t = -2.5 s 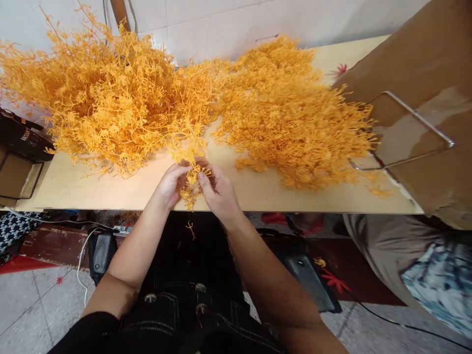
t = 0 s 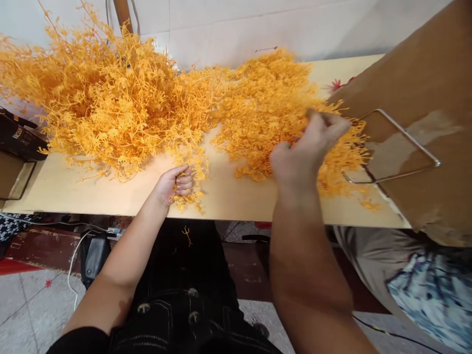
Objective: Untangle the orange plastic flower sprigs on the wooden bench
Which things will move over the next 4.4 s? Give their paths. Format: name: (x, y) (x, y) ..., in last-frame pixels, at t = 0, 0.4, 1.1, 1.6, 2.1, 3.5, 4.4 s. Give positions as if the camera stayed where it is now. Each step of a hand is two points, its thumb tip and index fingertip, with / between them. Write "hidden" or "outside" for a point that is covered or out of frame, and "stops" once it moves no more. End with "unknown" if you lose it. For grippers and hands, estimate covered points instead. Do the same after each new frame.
small bunch of orange plastic sprigs: (189, 187) (189, 190) (189, 187) (188, 187) (187, 192) (185, 199) (185, 199)
left hand: (187, 167)/(183, 176) (186, 167)/(181, 177) (184, 165)/(178, 174) (185, 165)/(180, 173) (185, 168)/(180, 176) (192, 179)/(179, 190) (190, 174)/(178, 185)
right hand: (277, 134)/(291, 115) (190, 173)/(195, 176) (316, 113)/(328, 114) (216, 160)/(213, 155) (214, 163)/(221, 167) (194, 187)/(192, 179) (300, 110)/(299, 129)

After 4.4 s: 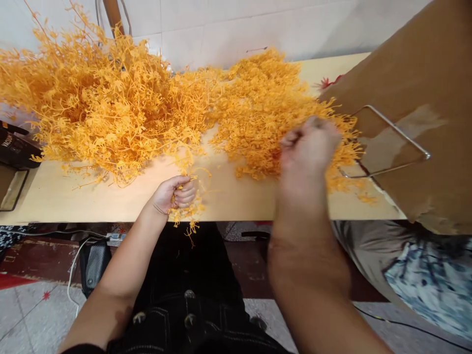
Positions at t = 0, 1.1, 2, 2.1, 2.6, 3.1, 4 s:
small bunch of orange plastic sprigs: (187, 203) (188, 202) (190, 207) (191, 207) (190, 208) (188, 207) (188, 189)
orange plastic flower sprig: hidden hidden hidden hidden (194, 149) (246, 116) hidden
left hand: (191, 176)/(179, 188) (198, 186)/(186, 197) (202, 195)/(184, 202) (202, 196)/(184, 202) (203, 195)/(186, 203) (203, 196)/(188, 201) (186, 158)/(184, 171)
right hand: (297, 110)/(296, 129) (197, 164)/(198, 171) (265, 102)/(251, 125) (229, 131)/(222, 148) (195, 158)/(202, 160) (250, 115)/(261, 110) (192, 201)/(193, 211)

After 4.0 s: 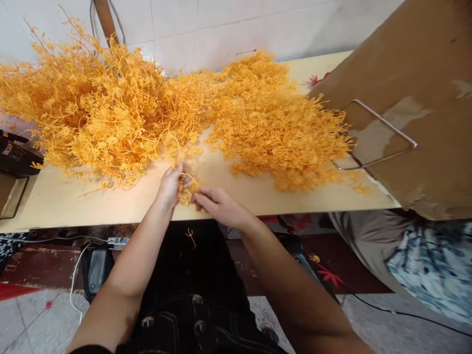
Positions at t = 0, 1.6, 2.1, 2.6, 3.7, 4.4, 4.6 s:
small bunch of orange plastic sprigs: (187, 188) (202, 171) (199, 172) (188, 181) (188, 175) (191, 179) (192, 182)
left hand: (183, 157)/(182, 171) (198, 176)/(198, 177) unknown
right hand: (191, 200)/(193, 209) (211, 162)/(216, 170) (201, 140)/(203, 146) (320, 62)/(300, 76) (181, 188)/(184, 199) (192, 212)/(209, 227) (277, 129)/(267, 160)

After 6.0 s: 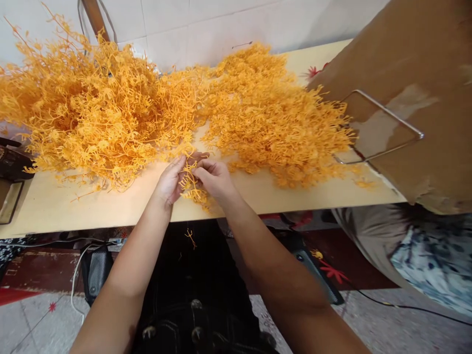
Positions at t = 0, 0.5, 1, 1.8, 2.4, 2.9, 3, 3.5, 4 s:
small bunch of orange plastic sprigs: (192, 183) (177, 182) (174, 180) (177, 183) (191, 176) (186, 176) (184, 176) (180, 174) (186, 180)
left hand: (187, 156)/(199, 155) (176, 156)/(182, 162) (173, 158)/(176, 160) (174, 158)/(174, 163) (178, 155)/(180, 162) (177, 151)/(182, 158) (174, 150)/(179, 157) (169, 147)/(175, 156) (187, 149)/(189, 161)
right hand: (189, 168)/(198, 174) (188, 182)/(184, 187) (220, 166)/(213, 153) (198, 195)/(188, 195) (277, 127)/(273, 112) (188, 171)/(192, 168) (194, 168)/(190, 166) (194, 189)/(197, 199) (293, 173)/(269, 185)

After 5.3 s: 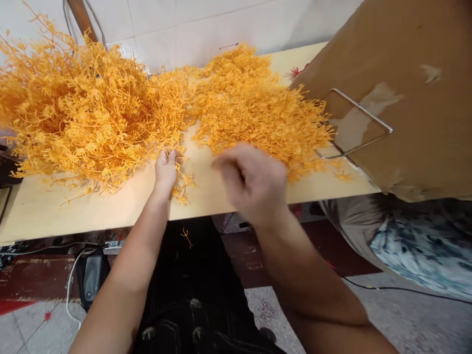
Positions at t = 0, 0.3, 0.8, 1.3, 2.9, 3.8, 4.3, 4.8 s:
small bunch of orange plastic sprigs: (180, 183) (181, 183) (179, 186) (178, 181) (156, 170) (163, 161) (151, 163) (152, 165)
left hand: (173, 151)/(174, 157) (178, 151)/(177, 157) (179, 151)/(176, 158) (172, 149)/(172, 154) (156, 146)/(155, 151) unknown
right hand: (223, 160)/(215, 163) (200, 160)/(205, 148) (180, 172)/(179, 175) (238, 137)/(219, 121) (185, 182)/(181, 174) (166, 172)/(172, 172) (159, 226)/(166, 236) (229, 132)/(237, 142)

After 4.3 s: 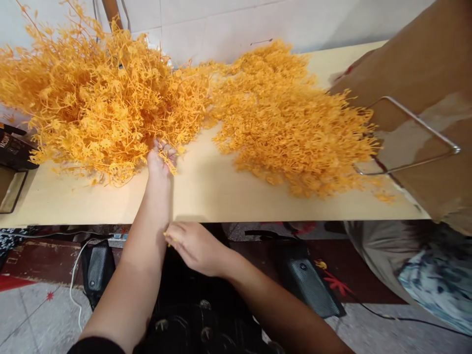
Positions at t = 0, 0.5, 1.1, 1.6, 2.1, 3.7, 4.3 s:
small bunch of orange plastic sprigs: (167, 160) (169, 162) (171, 164) (163, 159) (153, 218) hidden hidden
large tangled clump of orange plastic sprigs: (97, 106) (97, 106) (97, 106) (97, 106) (97, 106) (107, 121) (106, 122)
orange plastic flower sprig: hidden hidden (176, 182) (186, 248) hidden hidden hidden
left hand: (160, 142)/(161, 147) (165, 140)/(166, 146) (165, 141)/(165, 147) (164, 142)/(165, 148) (169, 198)/(164, 206) unknown
right hand: (174, 227)/(179, 238) (258, 134)/(267, 146) (170, 185)/(173, 176) (192, 225)/(191, 238) (297, 110)/(278, 113) (162, 157)/(168, 151) (165, 185)/(166, 172)

